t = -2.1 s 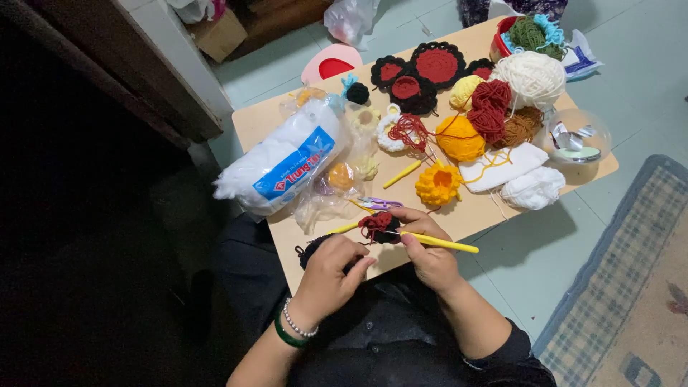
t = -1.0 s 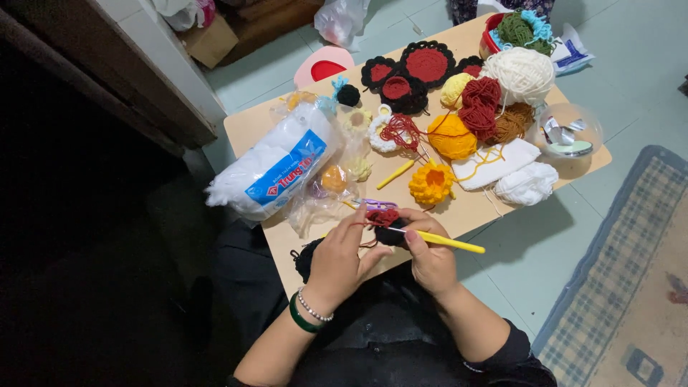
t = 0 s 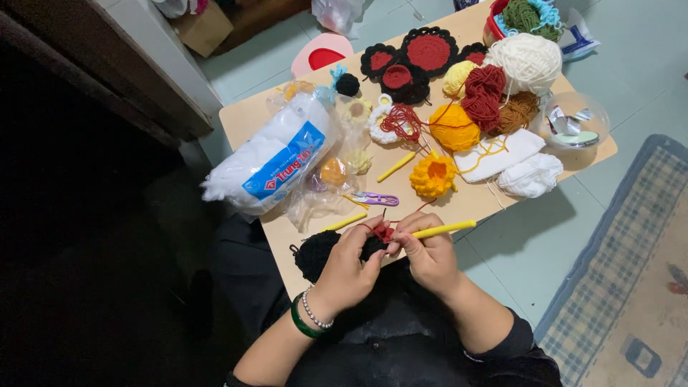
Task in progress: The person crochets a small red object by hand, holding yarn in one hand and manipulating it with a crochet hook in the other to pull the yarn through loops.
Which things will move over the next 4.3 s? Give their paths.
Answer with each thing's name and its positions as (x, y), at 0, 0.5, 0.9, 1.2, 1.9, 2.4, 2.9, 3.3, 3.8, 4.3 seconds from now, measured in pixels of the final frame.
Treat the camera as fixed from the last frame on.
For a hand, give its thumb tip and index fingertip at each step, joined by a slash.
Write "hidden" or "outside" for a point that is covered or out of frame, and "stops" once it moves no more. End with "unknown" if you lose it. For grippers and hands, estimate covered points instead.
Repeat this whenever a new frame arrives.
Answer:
yellow crochet hook: (434, 231) (430, 220) (423, 211) (438, 235) (438, 219) (429, 213) (438, 225) (439, 230) (440, 263) (439, 234)
small red and black crochet piece: (377, 240) (381, 246) (383, 250) (376, 240) (386, 253) (390, 261) (386, 250) (386, 248) stops
left hand: (382, 255)/(382, 218) (380, 261)/(390, 225) (383, 262)/(392, 235) (382, 249)/(378, 229) (384, 260)/(383, 242) (384, 259)/(388, 245) (382, 256)/(378, 222) (390, 261)/(366, 212) (378, 258)/(356, 212) (386, 267)/(356, 214)
right hand: (402, 231)/(401, 234) (403, 222)/(403, 230) (402, 218)/(402, 228) (403, 230)/(409, 234) (410, 218)/(415, 230) (405, 218)/(412, 228) (412, 230)/(415, 236) (417, 233)/(414, 238) (403, 257)/(409, 253) (421, 233)/(422, 233)

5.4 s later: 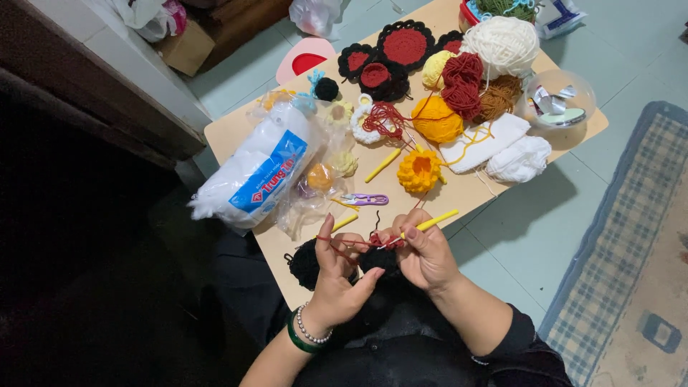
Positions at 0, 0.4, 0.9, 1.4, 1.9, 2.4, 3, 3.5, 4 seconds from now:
yellow crochet hook: (425, 226) (436, 225) (440, 240) (442, 243) (445, 258) (438, 261) (429, 257) (434, 267) (423, 265)
small red and black crochet piece: (380, 250) (382, 253) (375, 252) (376, 250) (372, 254) (369, 254) (368, 250) (371, 246) (365, 250)
left hand: (376, 274)/(333, 216) (375, 276)/(335, 216) (376, 274)/(339, 221) (378, 275)/(331, 220) (378, 273)/(329, 232) (380, 273)/(324, 236) (380, 269)/(325, 228) (378, 268)/(315, 224) (367, 263)/(313, 265)
right hand: (408, 232)/(411, 233) (412, 240)/(418, 235) (402, 250)/(411, 244) (404, 250)/(414, 244) (405, 261)/(413, 252) (403, 265)/(407, 256) (396, 258)/(402, 249) (394, 262)/(397, 254) (389, 272)/(388, 264)

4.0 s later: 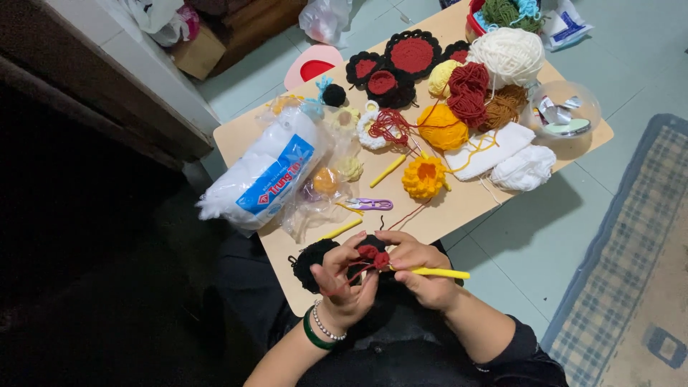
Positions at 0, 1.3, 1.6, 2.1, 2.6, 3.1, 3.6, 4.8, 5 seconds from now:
yellow crochet hook: (428, 271) (447, 255) (450, 251) (438, 249) (428, 247) (417, 252) (409, 251) (418, 293) (419, 301)
small red and black crochet piece: (371, 255) (388, 233) (392, 231) (383, 235) (382, 233) (375, 231) (368, 228) (364, 261) (362, 264)
left hand: (372, 268)/(320, 268) (365, 263)/(374, 266) (366, 271)/(369, 273) (389, 255)/(374, 211) (387, 244)/(348, 200) (363, 229)/(352, 198) (350, 227)/(333, 199) (354, 243)/(330, 208) (354, 247)/(329, 212)
right hand: (395, 277)/(393, 269) (412, 248)/(412, 241) (417, 243)/(416, 238) (408, 247)/(404, 241) (410, 240)/(404, 231) (404, 249)/(396, 236) (409, 248)/(391, 232) (392, 287)/(384, 277) (390, 292)/(383, 283)

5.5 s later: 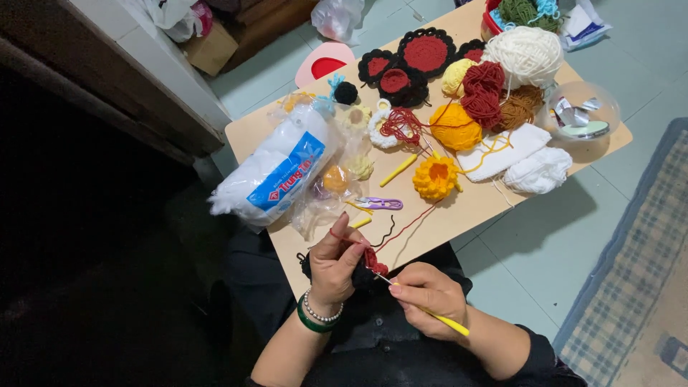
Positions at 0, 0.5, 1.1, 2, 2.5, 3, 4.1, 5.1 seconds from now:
yellow crochet hook: (429, 311) (434, 309) (432, 271) (425, 257) (432, 260) (437, 253) (429, 263) (440, 270)
small red and black crochet piece: (368, 268) (369, 271) (375, 271) (375, 268) (376, 282) (381, 266) (381, 276) (382, 286)
left hand: (364, 250)/(348, 216) (368, 253)/(365, 224) (375, 249)/(381, 223) (358, 234)/(352, 202) (377, 247)/(387, 224) (390, 271)/(380, 215) (384, 276)/(363, 211) (381, 290)/(379, 218)
right hand: (401, 298)/(390, 290) (410, 301)/(397, 293) (416, 269)/(405, 268) (414, 252)/(398, 249) (419, 264)/(404, 262) (424, 253)/(411, 251) (419, 271)/(406, 267) (422, 281)/(415, 281)

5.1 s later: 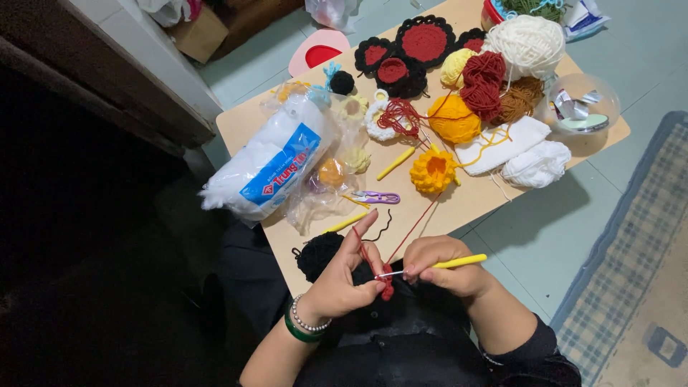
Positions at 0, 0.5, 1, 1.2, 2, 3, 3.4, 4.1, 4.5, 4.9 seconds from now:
yellow crochet hook: (439, 266) (441, 260) (438, 252) (439, 254) (434, 266) (436, 266) (434, 268) (432, 263) (417, 242) (429, 235)
small red and black crochet piece: (380, 282) (378, 272) (373, 259) (370, 255) (364, 249) (366, 254) (367, 256) (371, 259) (374, 258) (379, 265)
left hand: (378, 286)/(376, 212) (377, 280)/(366, 204) (366, 265)/(354, 200) (367, 261)/(351, 197) (362, 253)/(337, 194) (360, 256)/(346, 198) (362, 256)/(350, 197) (367, 257)/(357, 197) (365, 262)/(353, 198) (373, 269)/(367, 203)
right hand: (420, 277)/(413, 276) (421, 266)/(412, 264) (419, 253)/(407, 252) (417, 251)/(405, 251) (403, 263)/(391, 259) (405, 260)/(396, 259) (404, 262)/(394, 260) (404, 265)/(392, 262) (404, 241)/(393, 242) (417, 232)/(405, 244)

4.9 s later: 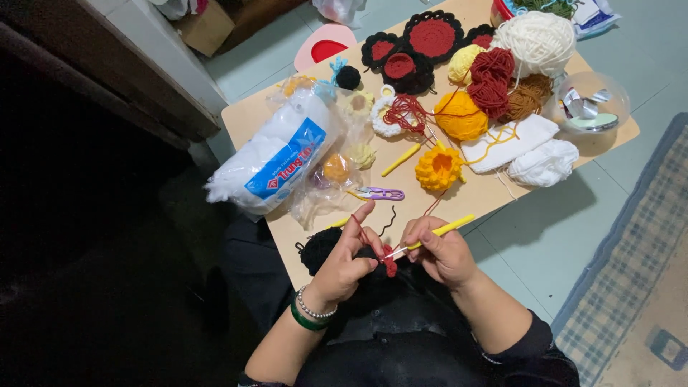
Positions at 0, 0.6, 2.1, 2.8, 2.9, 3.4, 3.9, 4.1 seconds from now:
yellow crochet hook: (433, 233) (442, 237) (437, 240) (424, 236) (421, 235) (422, 244) (429, 250) (433, 255)
small red and black crochet piece: (383, 262) (385, 266) (382, 263) (383, 266) (384, 263) (376, 249) (374, 256) (374, 259)
left hand: (377, 266)/(372, 200) (376, 270)/(372, 203) (373, 269)/(372, 201) (373, 271)/(377, 205) (375, 269)/(372, 203) (377, 252)/(333, 193) (369, 258)/(344, 195) (370, 260)/(350, 198)
right hand: (422, 230)/(409, 242) (419, 240)/(410, 251) (416, 239)/(407, 250) (412, 234)/(405, 247) (413, 229)/(403, 243) (409, 240)/(399, 236) (406, 252)/(403, 244) (407, 261)/(403, 253)

